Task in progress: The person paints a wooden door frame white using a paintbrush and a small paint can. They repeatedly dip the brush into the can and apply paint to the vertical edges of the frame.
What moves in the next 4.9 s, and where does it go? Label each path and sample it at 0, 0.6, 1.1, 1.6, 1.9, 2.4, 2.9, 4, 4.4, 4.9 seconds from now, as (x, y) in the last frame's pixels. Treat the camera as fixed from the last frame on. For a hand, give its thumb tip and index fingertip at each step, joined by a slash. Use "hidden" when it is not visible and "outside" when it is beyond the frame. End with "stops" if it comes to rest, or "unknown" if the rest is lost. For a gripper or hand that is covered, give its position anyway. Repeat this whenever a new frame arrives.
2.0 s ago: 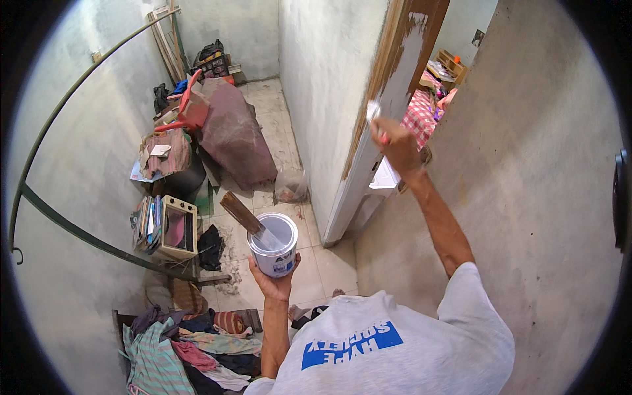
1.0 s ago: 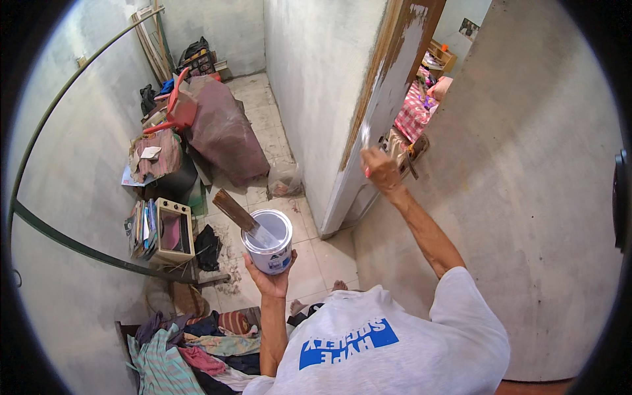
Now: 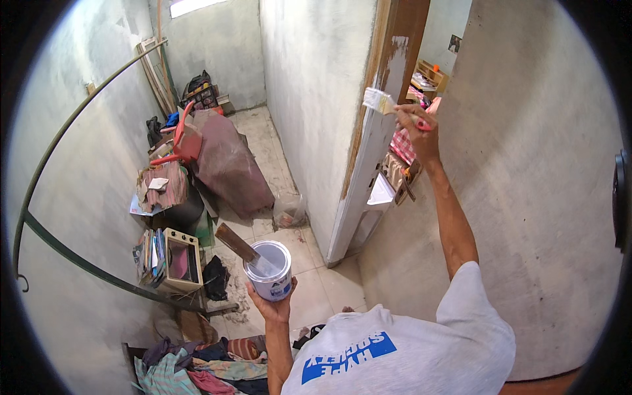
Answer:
red-handled paintbrush: (397, 110) (389, 136) (391, 99) (397, 82) (380, 141) (385, 123) (378, 98) (429, 50) (409, 82) (398, 80)
right hand: (400, 114)/(396, 111) (389, 139)/(389, 133) (390, 111)/(391, 102) (393, 93)/(396, 84) (377, 145)/(381, 142) (383, 126)/(384, 124) (377, 105)/(379, 106) (425, 62)/(423, 52) (411, 90)/(409, 83) (396, 92)/(393, 80)

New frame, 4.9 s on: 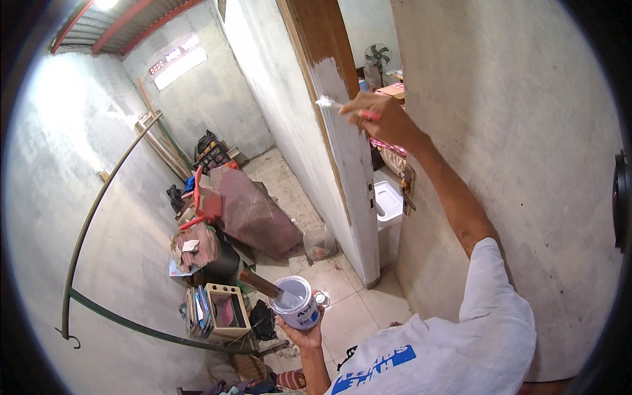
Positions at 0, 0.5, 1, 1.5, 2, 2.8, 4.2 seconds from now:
red-handled paintbrush: (347, 109) (358, 116) (361, 108) (372, 144) (362, 180) (362, 190) (371, 78)
right hand: (349, 120)/(341, 110) (359, 124)/(353, 117) (358, 116)/(356, 105) (367, 152)/(366, 141) (363, 184)/(362, 175) (362, 195)/(362, 186) (367, 84)/(362, 74)

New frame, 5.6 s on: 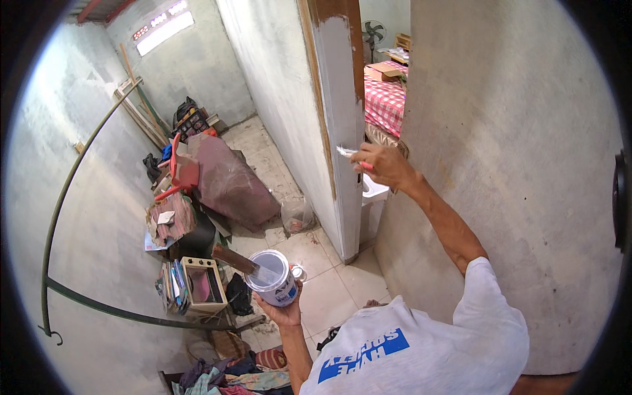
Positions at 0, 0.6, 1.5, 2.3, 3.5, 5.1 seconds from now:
red-handled paintbrush: (355, 158) (358, 157) (352, 174) (378, 164) (378, 82) (379, 100)
wooden stir stick: (244, 264) (243, 263) (239, 266) (237, 266) (240, 265) (251, 251)
left hand: (253, 295)/(266, 274) (253, 295)/(264, 273) (251, 298)/(261, 276) (252, 298)/(262, 275) (251, 296)/(263, 274) (259, 284)/(275, 262)
right hand: (360, 169)/(353, 161) (363, 170)/(356, 164) (352, 185)/(350, 176) (374, 166)/(373, 162) (380, 91)/(377, 81) (382, 94)/(377, 88)

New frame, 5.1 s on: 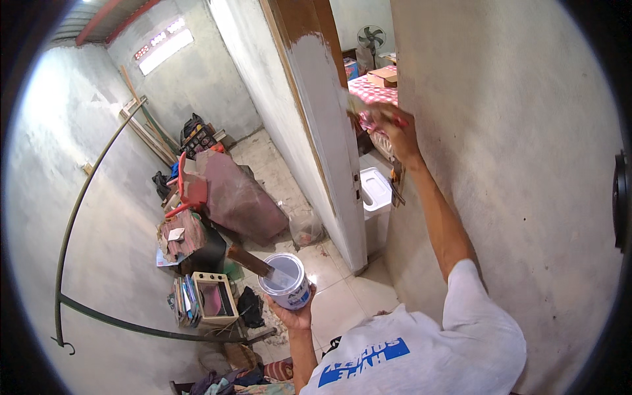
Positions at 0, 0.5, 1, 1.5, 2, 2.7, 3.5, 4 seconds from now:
red-handled paintbrush: (373, 112) (333, 89) (345, 113) (360, 87) (364, 141) (344, 152) (365, 50) (352, 92)
right hand: (376, 106)/(371, 100) (328, 100)/(326, 84) (342, 122)/(342, 105) (356, 101)/(354, 84) (363, 145)/(353, 138) (349, 160)/(339, 149) (365, 66)/(358, 60) (356, 103)/(344, 96)

